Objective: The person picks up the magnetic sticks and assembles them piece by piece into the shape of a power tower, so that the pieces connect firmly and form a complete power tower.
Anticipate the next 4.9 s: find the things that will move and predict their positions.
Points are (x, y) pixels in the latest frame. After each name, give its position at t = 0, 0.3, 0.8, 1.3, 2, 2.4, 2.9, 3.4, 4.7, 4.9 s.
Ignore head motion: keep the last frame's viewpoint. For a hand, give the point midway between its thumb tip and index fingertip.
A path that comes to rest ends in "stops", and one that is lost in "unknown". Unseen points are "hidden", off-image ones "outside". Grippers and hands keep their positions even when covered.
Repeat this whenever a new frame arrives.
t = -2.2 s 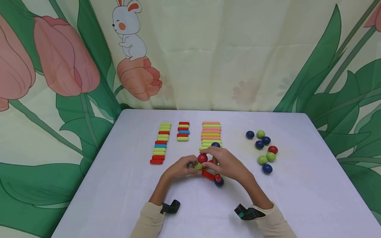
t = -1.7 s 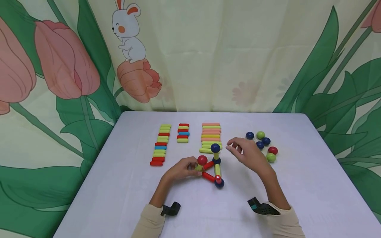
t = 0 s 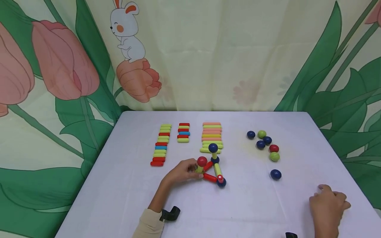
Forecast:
magnetic stick and ball tower: (211, 169) (211, 170) (213, 171) (214, 171) (214, 172) (212, 173) (203, 168) (199, 164) (200, 167) (200, 167)
green magnetic ball: hidden (314, 186) (271, 159) (229, 172) (224, 167) (221, 167) (211, 161) (205, 155) (207, 160) (207, 163)
long green magnetic stick: (210, 151) (210, 151) (210, 151) (210, 151) (210, 151) (210, 151) (210, 151) (211, 151) (200, 153) (200, 155)
left hand: (203, 174) (203, 174) (205, 179) (205, 180) (205, 180) (204, 184) (199, 182) (194, 178) (196, 157) (196, 157)
right hand: (323, 194) (316, 182) (271, 156) (228, 173) (224, 168) (222, 172) (217, 173) (217, 153) (209, 159) (209, 160)

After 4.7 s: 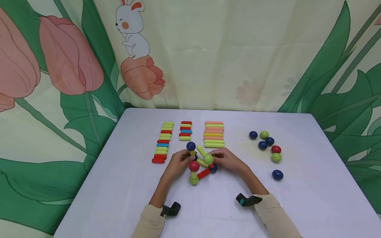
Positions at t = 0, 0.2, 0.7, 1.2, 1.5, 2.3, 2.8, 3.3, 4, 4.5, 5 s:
green magnetic ball: (208, 159) (208, 162) (209, 164) (209, 160) (211, 155) (208, 152) (208, 151) (208, 152) (201, 155) (196, 150) (196, 151)
long green magnetic stick: (202, 151) (201, 153) (202, 156) (200, 154) (199, 156) (196, 158) (197, 160) (197, 159) (194, 168) stops
long green magnetic stick: (214, 145) (214, 145) (214, 145) (214, 145) (214, 145) (215, 148) (213, 158) (213, 159) (207, 159) stops
left hand: (197, 156) (198, 156) (197, 157) (195, 158) (194, 166) (193, 174) (196, 176) (196, 176) (200, 158) stops
right hand: (210, 159) (210, 159) (211, 159) (214, 165) (216, 155) (219, 152) (217, 162) (215, 164) (210, 161) stops

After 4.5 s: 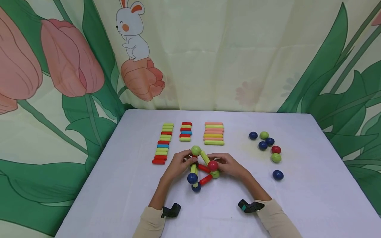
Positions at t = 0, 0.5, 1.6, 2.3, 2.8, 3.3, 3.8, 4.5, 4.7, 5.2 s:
magnetic stick and ball tower: (202, 171) (203, 171) (204, 168) (207, 170) (210, 173) (210, 173) (211, 174) (209, 171) (209, 169) (210, 167)
green magnetic ball: (196, 151) (196, 151) (189, 158) (194, 173) (199, 181) (200, 183) (201, 185) (206, 182) (211, 181) (222, 177)
long green magnetic stick: (193, 169) (194, 170) (202, 174) (211, 175) (215, 179) (216, 180) (217, 182) (217, 173) (218, 169) (220, 163)
long green magnetic stick: (205, 157) (204, 160) (202, 159) (198, 165) (200, 171) (200, 172) (201, 174) (201, 173) (202, 173) (208, 175)
long green magnetic stick: (214, 143) (214, 143) (215, 145) (217, 151) (214, 161) (212, 161) (212, 165) (208, 161) (207, 160) (205, 160)
left hand: (200, 158) (200, 159) (199, 171) (197, 164) (207, 162) (205, 161) (205, 165) (201, 166) (200, 167) (199, 170)
right hand: (211, 161) (210, 163) (220, 148) (219, 154) (216, 163) (216, 165) (217, 165) (223, 166) (224, 162) (221, 159)

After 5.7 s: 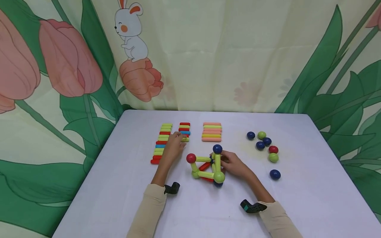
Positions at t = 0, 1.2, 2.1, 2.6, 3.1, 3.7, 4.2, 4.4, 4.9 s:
green magnetic ball: (219, 177) (219, 179) (218, 178) (222, 180) (212, 182) (200, 173) stops
long green magnetic stick: (218, 163) (216, 164) (216, 164) (218, 166) (217, 169) (213, 169) stops
long green magnetic stick: (206, 175) (206, 175) (205, 175) (208, 178) (203, 174) (199, 164) stops
short green magnetic stick: (185, 139) (205, 152) (204, 154) (207, 157) (208, 155) (209, 150) stops
short red magnetic stick: (183, 136) (183, 136) (183, 136) (183, 136) (186, 138) (188, 145) (197, 156) stops
left hand: (188, 142) (207, 153) (200, 161) (192, 143) (189, 140) (190, 147) (200, 156) stops
right hand: (216, 158) (216, 158) (217, 158) (218, 162) (220, 164) stops

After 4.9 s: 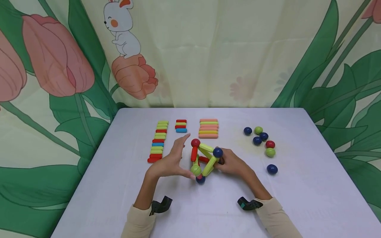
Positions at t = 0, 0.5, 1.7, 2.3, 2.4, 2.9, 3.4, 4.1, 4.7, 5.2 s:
green magnetic ball: (196, 171) (195, 170) (186, 146) (186, 142) (187, 142) stops
long green magnetic stick: (210, 167) (209, 166) (196, 161) (192, 161) (191, 160) (190, 161) (190, 160) hidden hidden hidden
long green magnetic stick: (197, 162) hidden (198, 149) (197, 149) (196, 150) (198, 152) stops
short green magnetic stick: (207, 147) (207, 147) (208, 151) (204, 155) (203, 157) (201, 161) stops
short red magnetic stick: (194, 154) (194, 154) (197, 143) (198, 144) (198, 145) (200, 148) stops
short blue magnetic stick: (182, 130) (182, 130) (182, 130) (182, 130) (182, 130) (183, 136) (183, 143) (191, 156) stops
left hand: (196, 153) (201, 158) (188, 147) (184, 139) (184, 136) (185, 136) (185, 141) (191, 147) (192, 147) (193, 154)
right hand: (217, 162) (216, 162) (214, 159) (209, 159) (209, 161) (208, 165) stops

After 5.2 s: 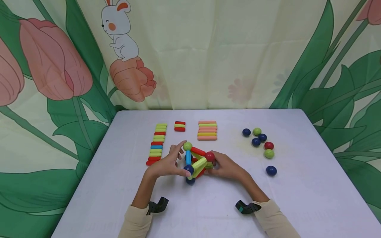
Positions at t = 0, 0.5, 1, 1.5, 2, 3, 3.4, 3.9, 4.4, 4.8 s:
magnetic stick and ball tower: (196, 163) (196, 163) (197, 160) (198, 160) (205, 156) stops
green magnetic ball: (188, 146) (188, 144) (197, 142) (197, 142) (195, 141) (195, 144) stops
short green magnetic stick: (199, 163) (199, 162) (196, 162) (200, 161) (210, 154) (214, 154) stops
short red magnetic stick: (199, 151) (199, 151) (202, 152) (204, 150) (207, 144) stops
short blue magnetic stick: (188, 157) (188, 157) (191, 152) (192, 152) (198, 152) stops
short red magnetic stick: (180, 129) (180, 129) (180, 129) (180, 129) (182, 129) (193, 134) (196, 136) stops
left hand: (192, 156) (195, 161) (194, 157) (184, 136) (183, 131) (198, 136) (199, 138) (197, 136) (183, 128) (185, 128)
right hand: (207, 167) (206, 167) (207, 171) (209, 168) (219, 158) (218, 151) stops

